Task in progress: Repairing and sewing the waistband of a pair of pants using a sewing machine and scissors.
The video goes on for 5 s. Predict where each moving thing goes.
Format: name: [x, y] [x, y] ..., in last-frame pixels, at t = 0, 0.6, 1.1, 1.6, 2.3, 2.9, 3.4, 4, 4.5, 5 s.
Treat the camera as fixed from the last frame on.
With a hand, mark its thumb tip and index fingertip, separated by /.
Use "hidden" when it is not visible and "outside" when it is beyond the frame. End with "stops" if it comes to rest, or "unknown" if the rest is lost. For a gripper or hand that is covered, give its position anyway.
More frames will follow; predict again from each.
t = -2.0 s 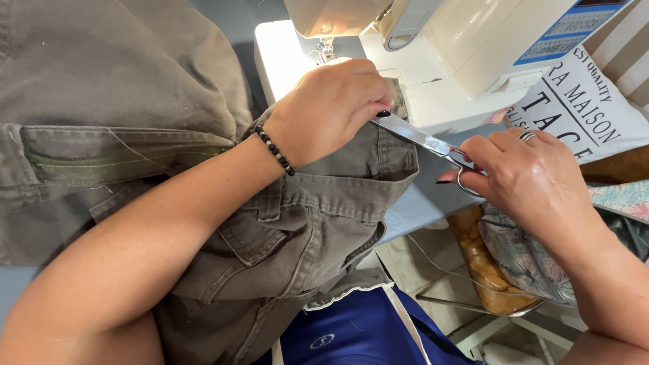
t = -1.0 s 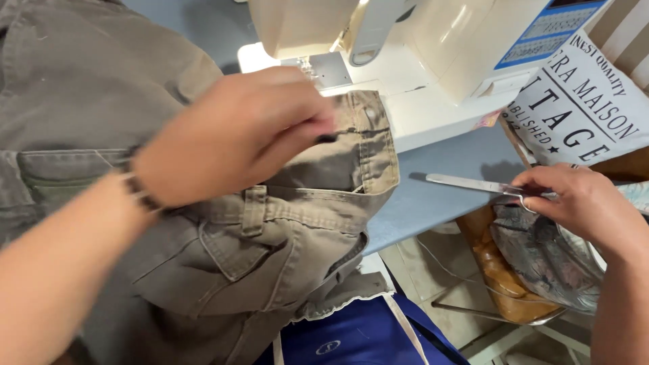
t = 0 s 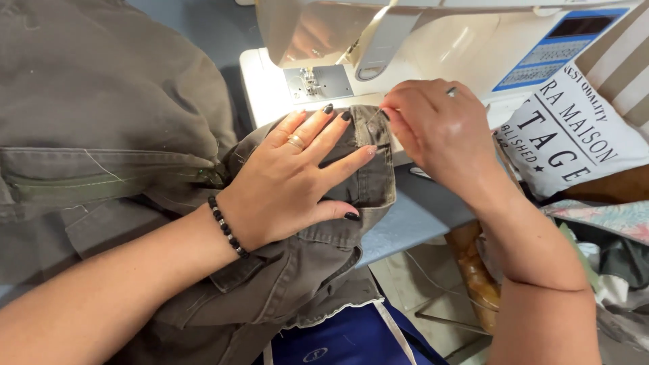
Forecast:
olive-gray cargo pants: [193, 172] [181, 181] [194, 180] [211, 202] [199, 209] [230, 195] [149, 206] [129, 218] [168, 242] [148, 183]
left hand: [352, 217]/[367, 150] [351, 212]/[360, 149] [364, 172]/[351, 105] [365, 230]/[364, 194] [351, 219]/[351, 193] [345, 222]/[364, 206] [351, 227]/[367, 205] [353, 223]/[362, 195] [197, 103]/[207, 128] [180, 19]/outside
right hand: [391, 105]/[393, 110] [374, 112]/[368, 120] [415, 123]/[404, 122] [401, 206]/[395, 209] [399, 216]/[395, 221] [360, 245]/[358, 243] [372, 230]/[372, 227] [377, 228]/[374, 202] [371, 223]/[377, 197] [371, 215]/[379, 192]

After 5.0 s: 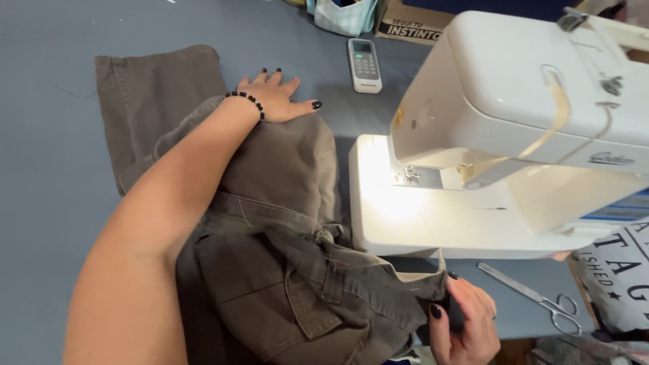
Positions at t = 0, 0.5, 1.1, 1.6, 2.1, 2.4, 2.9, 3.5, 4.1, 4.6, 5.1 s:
olive-gray cargo pants: [264, 223] [267, 229] [283, 224] [294, 220] [278, 219] [287, 233] [268, 220] [266, 209] [258, 216] [253, 221] [253, 221]
sequined heart-shaped pincushion: hidden hidden outside outside outside outside outside [354, 97] [343, 100] [500, 301] [502, 315]
left hand: [318, 103]/[299, 79] [321, 50]/[309, 42] [335, 17]/[343, 13] [336, 20]/[344, 8] outside/[347, 9] outside outside [378, 91]/[376, 59] [341, 115]/[339, 87] [480, 319]/[530, 271] [498, 304]/[514, 289]

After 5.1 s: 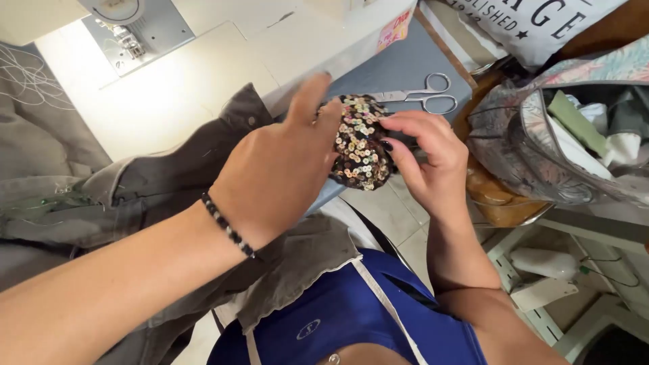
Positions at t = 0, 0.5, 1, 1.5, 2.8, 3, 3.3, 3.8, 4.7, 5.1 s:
olive-gray cargo pants: [142, 193] [142, 193] [142, 193] [180, 242] [187, 190] [188, 190] [188, 191] [187, 191] [185, 190] [172, 193]
sequined heart-shaped pincushion: [357, 142] [352, 138] [346, 134] [333, 132] stops
thin sewing needle: hidden hidden [375, 117] hidden [243, 172] [243, 174] [246, 174] [246, 178] [267, 170] hidden
left hand: [323, 142]/[327, 114] [318, 150]/[320, 132] [292, 150]/[308, 152] [200, 146]/[189, 142] [217, 170]/[247, 159] [221, 169]/[250, 156] [223, 169]/[252, 155] [220, 170]/[251, 158] [217, 165]/[249, 146] [208, 166]/[225, 127]
right hand: [387, 137]/[384, 124] [358, 120]/[350, 108] [395, 110]/[403, 112] [377, 129]/[373, 122] [257, 156]/[249, 166] [257, 155]/[248, 168] [257, 156]/[251, 169] [258, 156]/[252, 170] [280, 168]/[280, 167] [244, 172]/[254, 161]

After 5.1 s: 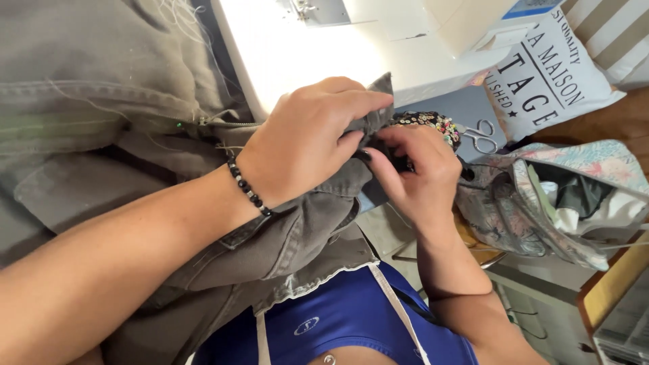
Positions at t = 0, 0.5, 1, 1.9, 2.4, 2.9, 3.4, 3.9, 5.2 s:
olive-gray cargo pants: [182, 157] [183, 153] [172, 154] [164, 145] [161, 145] [206, 197] [203, 198] [215, 213] [195, 183]
silver metal scissors: [469, 133] [469, 133] [469, 133] [469, 133] [469, 133] [478, 138] [522, 141] [416, 136] [499, 133]
left hand: [351, 130]/[386, 100] [362, 129]/[383, 96] [365, 98]/[360, 114] [377, 88]/[378, 107] [371, 85]/[376, 107] [374, 83]/[370, 89] [371, 60]/[371, 65] [374, 70]/[372, 72] unknown
right hand: [370, 146]/[380, 139] [413, 113]/[418, 112] [468, 89]/[450, 85] [496, 122]/[477, 136] [488, 124]/[484, 118] [502, 160]/[493, 133] [527, 167]/[535, 153] [441, 167]/[478, 151] [507, 167]/[518, 148]

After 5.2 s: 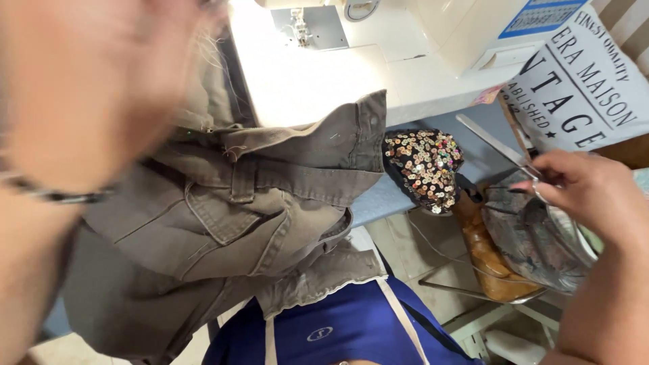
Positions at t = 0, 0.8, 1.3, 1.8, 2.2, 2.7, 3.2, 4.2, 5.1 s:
olive-gray cargo pants: [213, 193] [157, 181] [169, 181] [172, 175] [176, 186] [178, 210] [205, 189] [203, 206] [174, 157]
silver metal scissors: [512, 155] [489, 156] stops
right hand: [520, 190]/[533, 171] [398, 183]/[410, 159] [359, 222]/[352, 231] [348, 236]/[341, 241] [330, 274]/[323, 275] [388, 203]/[379, 193] [399, 169]/[419, 136] [398, 157]/[393, 142] [348, 112]/[334, 100]

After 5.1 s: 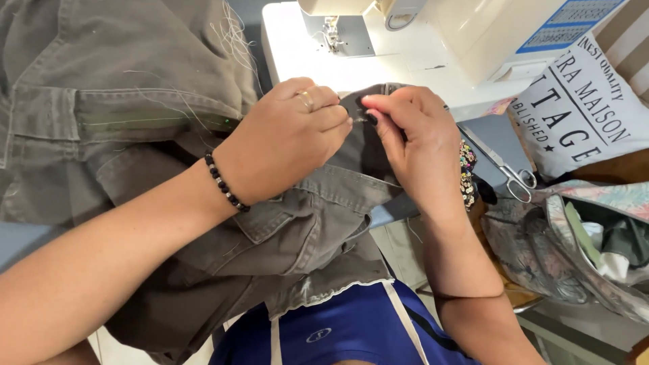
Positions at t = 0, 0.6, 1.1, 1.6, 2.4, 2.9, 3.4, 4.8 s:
olive-gray cargo pants: [193, 152] [186, 149] [213, 139] [233, 137] [219, 142] [228, 171] [198, 183] [193, 177]
left hand: [346, 112]/[330, 134] [333, 114]/[333, 130] [311, 107]/[333, 125] [324, 88]/[337, 113] [340, 98]/[341, 116] [285, 17]/[283, 38] [212, 129]/[214, 97] [236, 30]/[223, 23]
right hand: [379, 112]/[368, 101] [424, 101]/[414, 101] [396, 141]/[391, 121] [394, 140]/[395, 120] [388, 142]/[391, 120] [384, 145]/[390, 123] [409, 121]/[428, 89] [333, 145]/[335, 104]

